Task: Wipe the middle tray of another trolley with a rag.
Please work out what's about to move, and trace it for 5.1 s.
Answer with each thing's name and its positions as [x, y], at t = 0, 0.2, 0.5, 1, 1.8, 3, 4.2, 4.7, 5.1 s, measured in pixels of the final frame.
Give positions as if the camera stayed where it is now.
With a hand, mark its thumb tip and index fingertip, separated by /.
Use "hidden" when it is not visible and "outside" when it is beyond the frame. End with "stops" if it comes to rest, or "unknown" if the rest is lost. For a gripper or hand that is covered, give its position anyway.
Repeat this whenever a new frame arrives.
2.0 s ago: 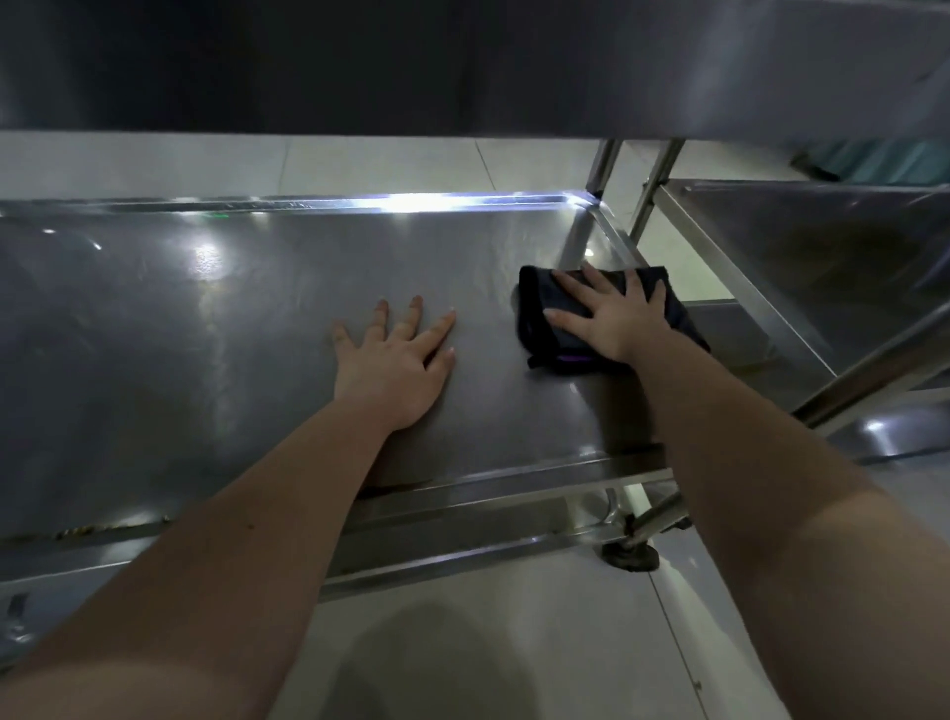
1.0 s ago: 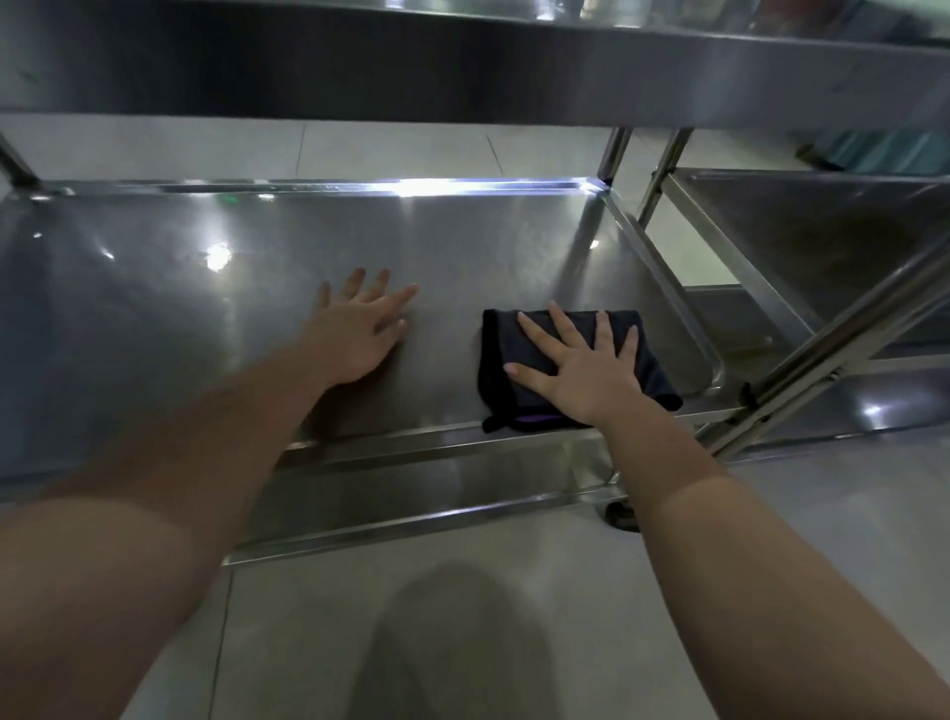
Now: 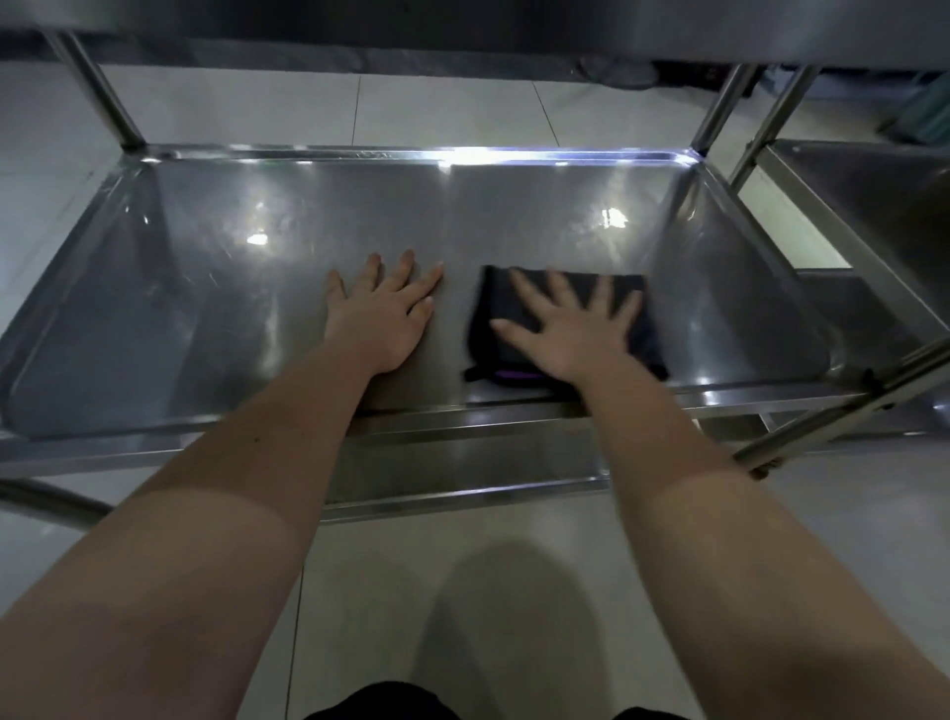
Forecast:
dark folded rag: [564, 327] [577, 321] [604, 298] [716, 329] [428, 346] [96, 382] [97, 397] [121, 397] [128, 302]
left hand: [425, 295]/[434, 260] [418, 296]/[426, 260] [428, 298]/[435, 260] [425, 298]/[431, 263] [491, 320]/[467, 277] [196, 357]/[160, 303] [206, 374]/[181, 309] [211, 374]/[180, 314] [211, 288]/[190, 239]
right hand: [490, 326]/[512, 277] [543, 308]/[561, 264] [543, 283]/[575, 249] [641, 315]/[674, 278] [529, 329]/[535, 292] [376, 338]/[386, 295] [385, 339]/[392, 298] [275, 337]/[286, 293] [272, 327]/[281, 283]

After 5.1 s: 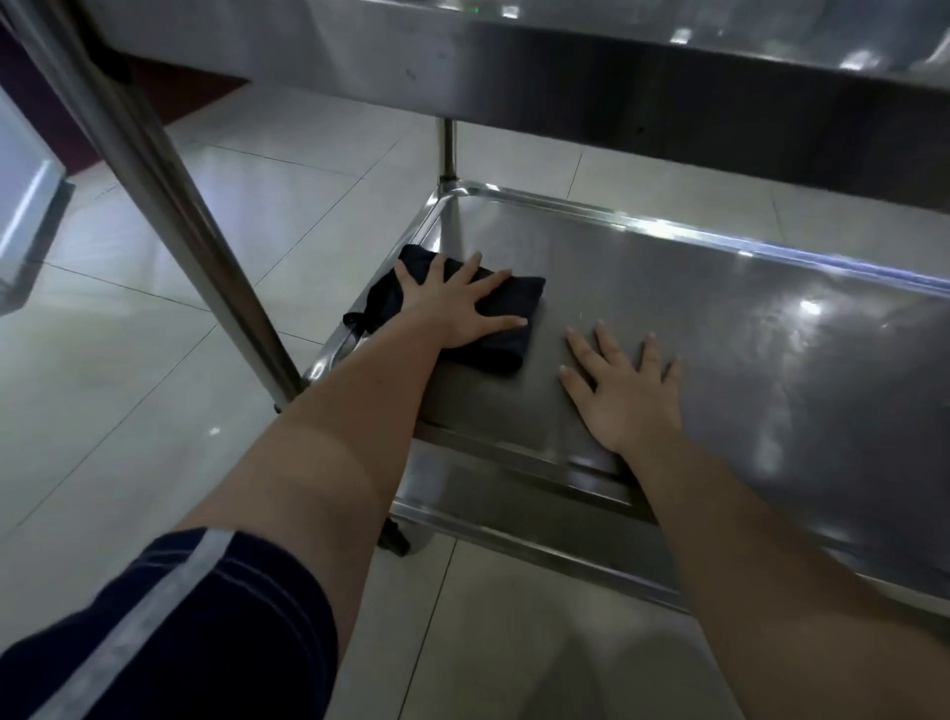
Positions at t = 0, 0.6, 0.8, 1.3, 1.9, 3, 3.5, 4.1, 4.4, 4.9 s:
dark folded rag: [453, 309] [410, 372] [416, 380] [508, 399] [688, 422] [818, 482] outside [915, 519] outside outside
left hand: [527, 319]/[507, 269] [484, 388]/[466, 319] [497, 396]/[473, 325] [586, 412]/[537, 343] [749, 410]/[726, 362] [689, 388]/[680, 347] [694, 393]/[684, 349] [823, 396]/[822, 355] [833, 413]/[824, 371] [815, 402]/[813, 363]
right hand: [564, 366]/[573, 327] [661, 409]/[671, 363] [733, 443]/[749, 398] [739, 438]/[751, 393] [804, 418]/[804, 382] [754, 464]/[769, 410] outside [879, 508]/[876, 444] outside outside

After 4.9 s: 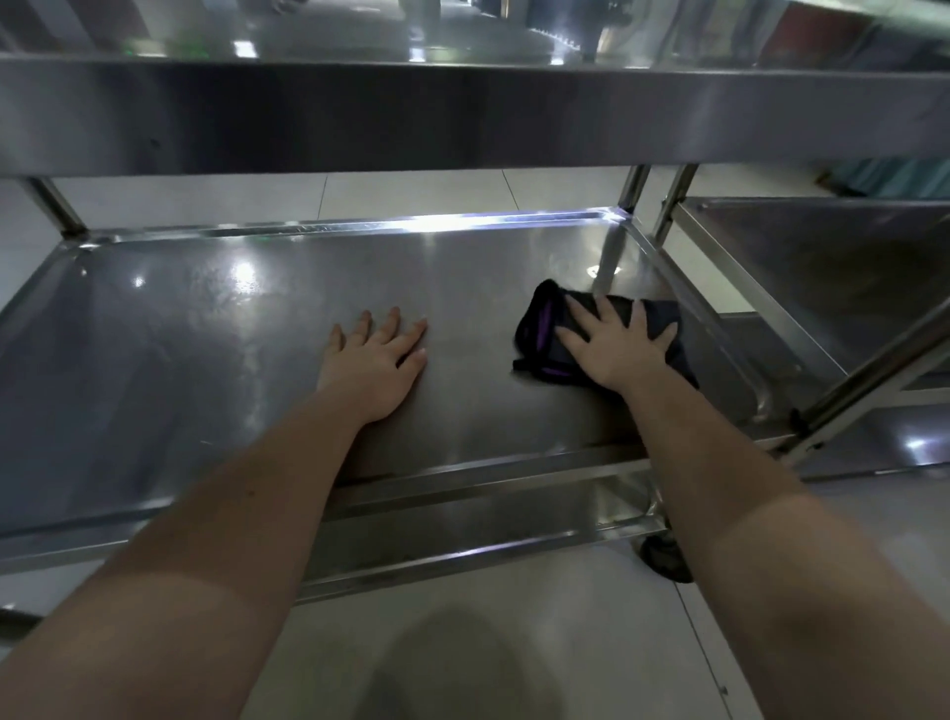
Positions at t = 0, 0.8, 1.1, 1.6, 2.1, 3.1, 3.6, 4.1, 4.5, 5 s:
dark folded rag: [603, 338] [532, 401] [559, 410] [527, 608] [512, 572] [491, 439] [494, 470] [570, 448] [495, 468] [523, 489]
left hand: [420, 347]/[420, 313] [504, 369]/[500, 337] [518, 370]/[513, 352] [493, 588]/[488, 567] [485, 549]/[487, 533] [422, 485]/[420, 454] stops
right hand: [554, 336]/[568, 304] [562, 373]/[570, 357] [615, 388]/[626, 370] [572, 588]/[578, 578] [547, 554]/[548, 542] [456, 442]/[468, 410] [458, 464]/[469, 429] [539, 450]/[550, 419] [469, 477]/[473, 439] [483, 497]/[490, 457]

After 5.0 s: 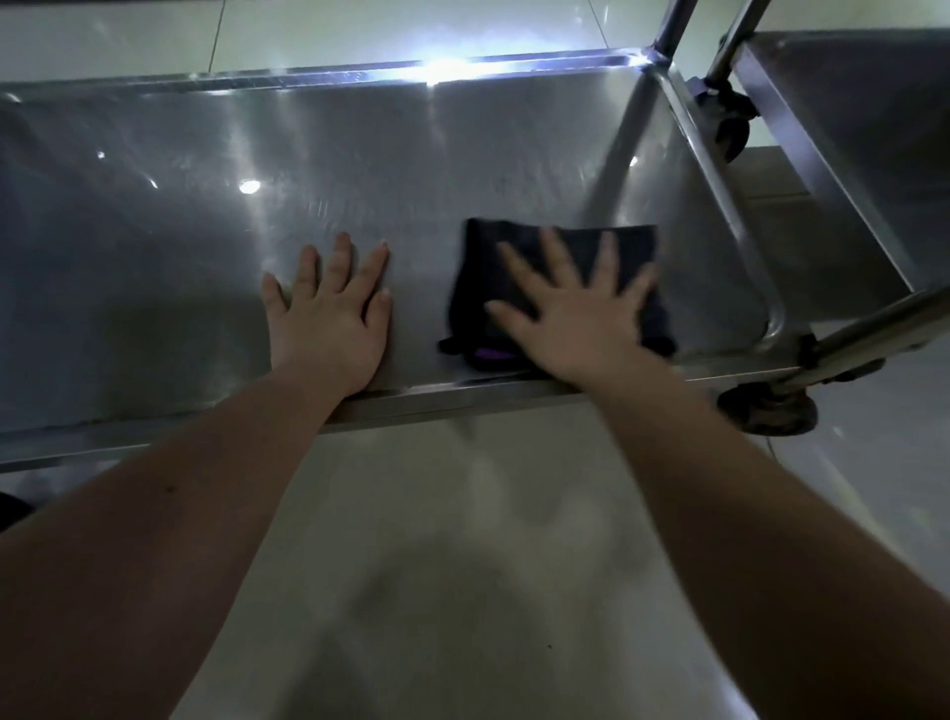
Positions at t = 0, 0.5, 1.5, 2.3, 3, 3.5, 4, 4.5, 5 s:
dark folded rag: [558, 295] [696, 298] [679, 303] [392, 235] [376, 217] [543, 222] [438, 320] [318, 363] [296, 365]
left hand: [379, 288]/[376, 240] [383, 292]/[379, 244] [237, 312]/[234, 264] [243, 305]/[236, 252] [246, 304]/[236, 252] [244, 304]/[236, 253] [239, 311]/[237, 259] [203, 285]/[219, 250] [353, 349]/[325, 288]
right hand: [484, 306]/[499, 244] [636, 297]/[652, 239] [615, 310]/[635, 247] [318, 248]/[344, 195] [307, 238]/[329, 186] [491, 224]/[526, 184] [398, 334]/[413, 269] [241, 389]/[264, 315] [414, 336]/[419, 289]

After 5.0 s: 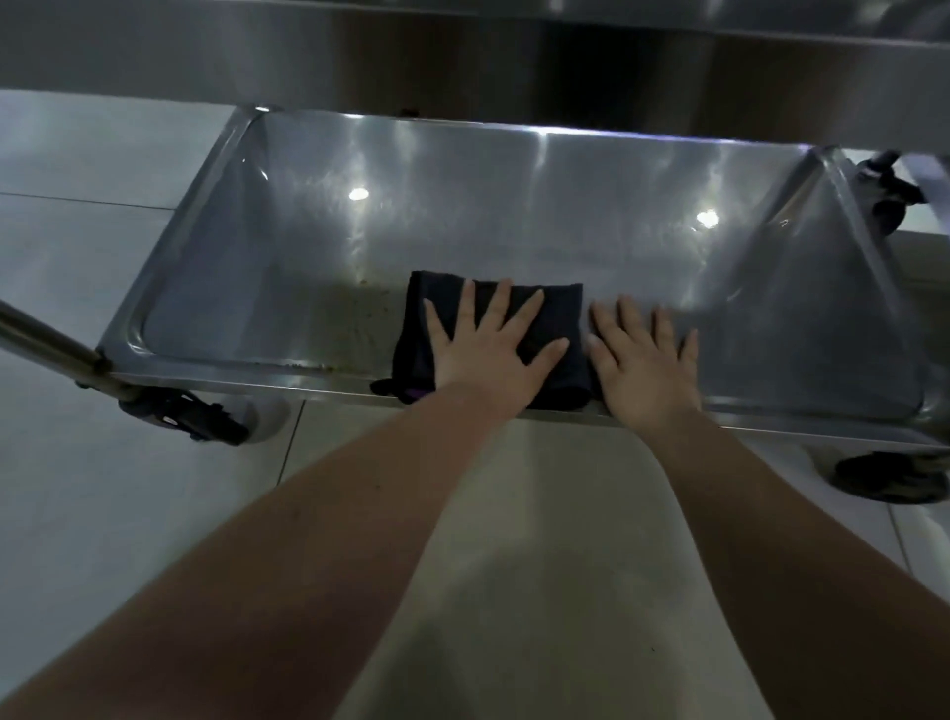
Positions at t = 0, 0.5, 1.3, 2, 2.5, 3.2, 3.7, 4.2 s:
dark folded rag: [491, 341] [398, 343] [413, 262] [267, 264] [259, 239] [285, 290] [186, 308] [137, 313]
left hand: [548, 337]/[524, 283] [474, 359]/[449, 290] [481, 280]/[466, 228] [359, 264]/[335, 219] [322, 235]/[295, 197] [377, 290]/[345, 244] [271, 296]/[233, 252] [220, 326]/[202, 265]
right hand: [593, 338]/[598, 300] [540, 311]/[545, 269] [515, 310]/[524, 273] [461, 311]/[477, 269] [461, 310]/[479, 269] [452, 310]/[470, 270] [428, 318]/[437, 277] [435, 317]/[445, 275]

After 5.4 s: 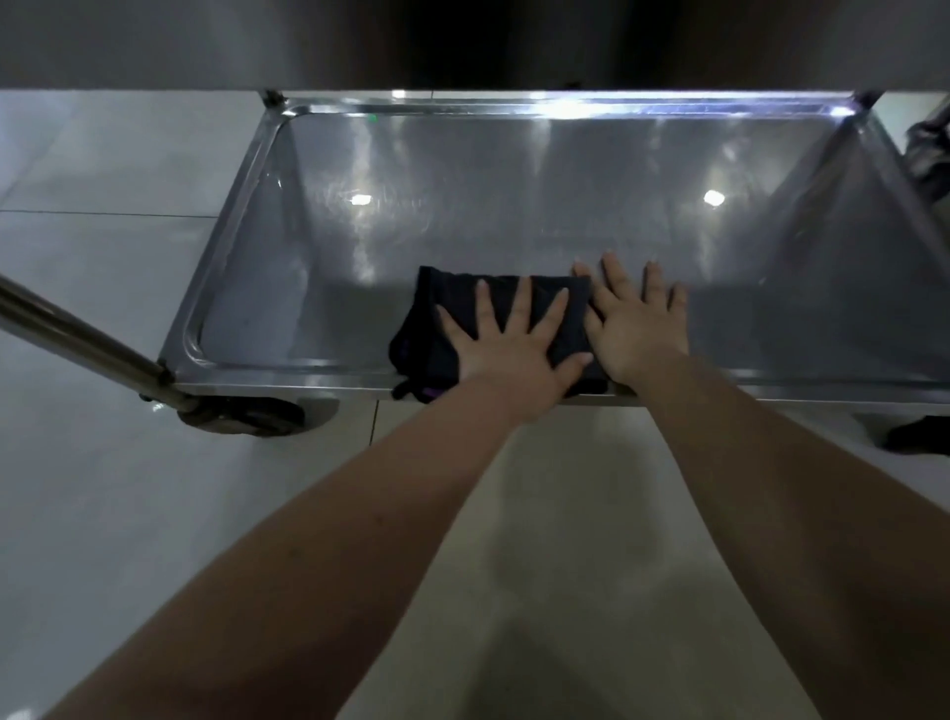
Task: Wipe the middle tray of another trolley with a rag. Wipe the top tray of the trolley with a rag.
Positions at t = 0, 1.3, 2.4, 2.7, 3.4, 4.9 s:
dark folded rag: [502, 334] [322, 270] [274, 320] [377, 328] [622, 340] hidden
left hand: [579, 353]/[553, 289] [390, 278]/[373, 229] [357, 326]/[327, 271] [466, 341]/[433, 279] [594, 298]/[597, 268] unknown
right hand: [579, 303]/[585, 258] [492, 310]/[502, 265] [607, 309]/[611, 272] [647, 324]/[652, 283] [650, 307]/[650, 263] unknown

